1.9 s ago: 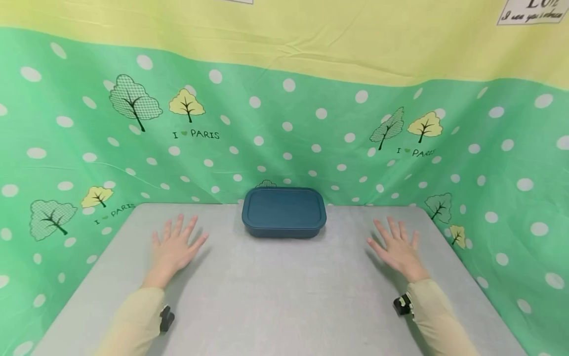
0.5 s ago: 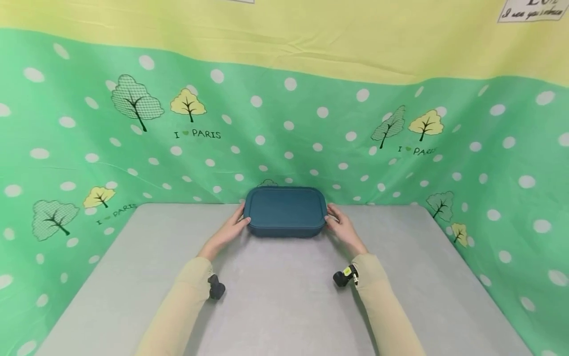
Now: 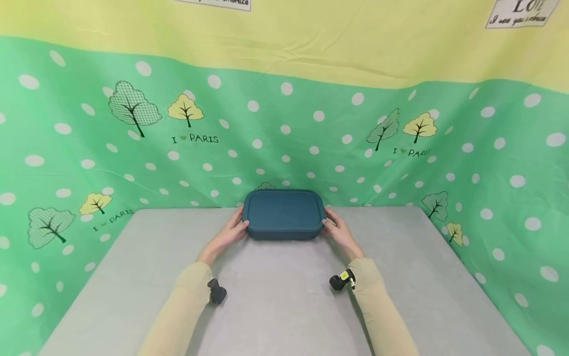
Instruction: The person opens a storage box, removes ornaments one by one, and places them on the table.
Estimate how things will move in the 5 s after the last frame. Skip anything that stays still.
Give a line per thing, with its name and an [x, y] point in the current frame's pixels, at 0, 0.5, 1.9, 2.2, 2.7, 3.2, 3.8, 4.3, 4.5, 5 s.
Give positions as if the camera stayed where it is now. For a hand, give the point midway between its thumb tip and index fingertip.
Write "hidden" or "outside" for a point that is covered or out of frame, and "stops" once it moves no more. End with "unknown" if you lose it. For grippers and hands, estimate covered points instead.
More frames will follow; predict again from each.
blue box lid: [284, 210] [284, 210] [285, 208] [287, 219] [286, 234] [283, 249] [285, 261] [284, 270] stops
left hand: [240, 215] [241, 215] [239, 217] [240, 225] [237, 235] [233, 245] [233, 253] [234, 259] stops
right hand: [321, 214] [322, 215] [325, 217] [327, 225] [328, 239] [327, 248] [329, 254] [329, 262] stops

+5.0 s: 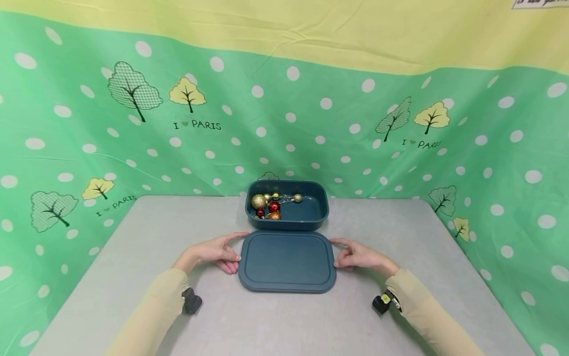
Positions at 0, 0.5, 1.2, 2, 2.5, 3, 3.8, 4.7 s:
orange ball ornament: [275, 217] [275, 217] [275, 217] [275, 217] [275, 217] [273, 215] [277, 211] [307, 205]
left hand: [239, 248] [234, 230] [247, 205] [254, 201] stops
right hand: [330, 255] [330, 241] [317, 218] [279, 210] [268, 213] [270, 216] [274, 211] [305, 205]

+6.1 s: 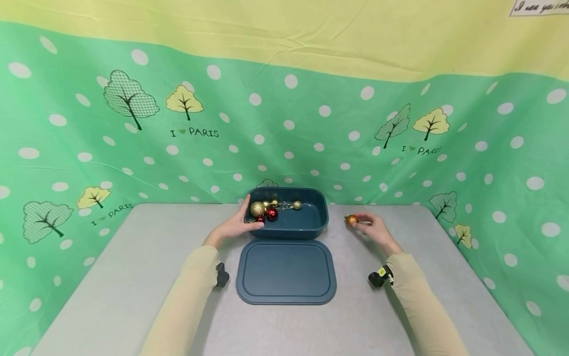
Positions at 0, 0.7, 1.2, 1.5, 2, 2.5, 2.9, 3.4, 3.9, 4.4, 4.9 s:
right hand: [352, 221] [355, 224] [358, 218] [345, 215] [320, 213] [295, 214] [279, 213] [262, 220] [259, 224] stops

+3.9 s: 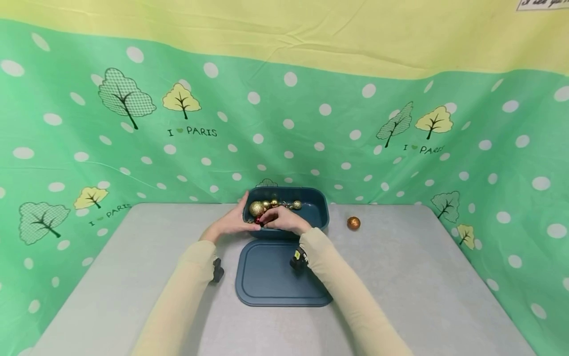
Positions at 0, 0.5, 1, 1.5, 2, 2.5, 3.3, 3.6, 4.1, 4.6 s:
small gold ball ornament: hidden hidden [263, 226] [263, 218] [276, 211] [297, 207] [328, 206] [341, 207] [359, 209] [362, 214]
right hand: [258, 225] [257, 229] [258, 227] [260, 218] [273, 211] [293, 205] [326, 206] [339, 207] [357, 210] [361, 214]

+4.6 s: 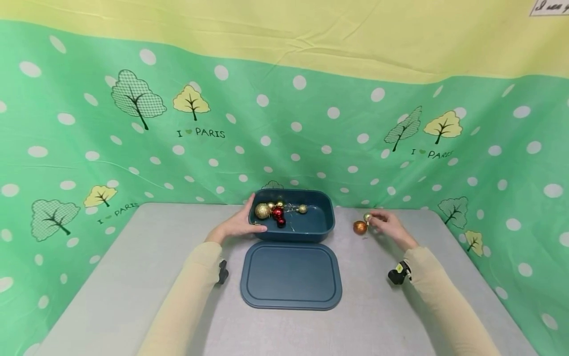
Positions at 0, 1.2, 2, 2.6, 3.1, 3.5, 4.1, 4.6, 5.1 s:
right hand: [367, 218] [370, 218] [327, 219] [296, 219] [283, 218] [275, 217] [274, 223] [277, 228] [275, 223]

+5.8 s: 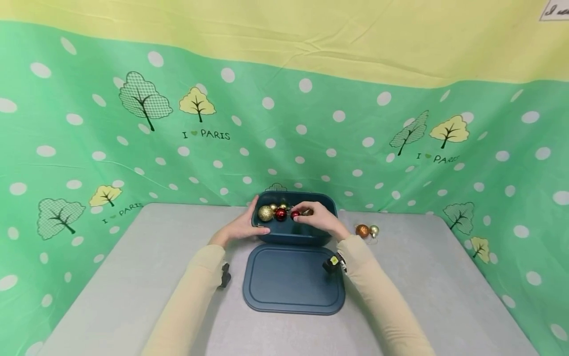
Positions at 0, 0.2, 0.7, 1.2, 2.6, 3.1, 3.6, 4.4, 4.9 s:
small red ball ornament: [295, 215] [301, 213] [315, 223] [339, 220] [367, 236] [367, 241] [363, 244] hidden hidden
right hand: [289, 216] [295, 214] [310, 223] [335, 221] [366, 239] [366, 243] [364, 247] [349, 243] [325, 239]

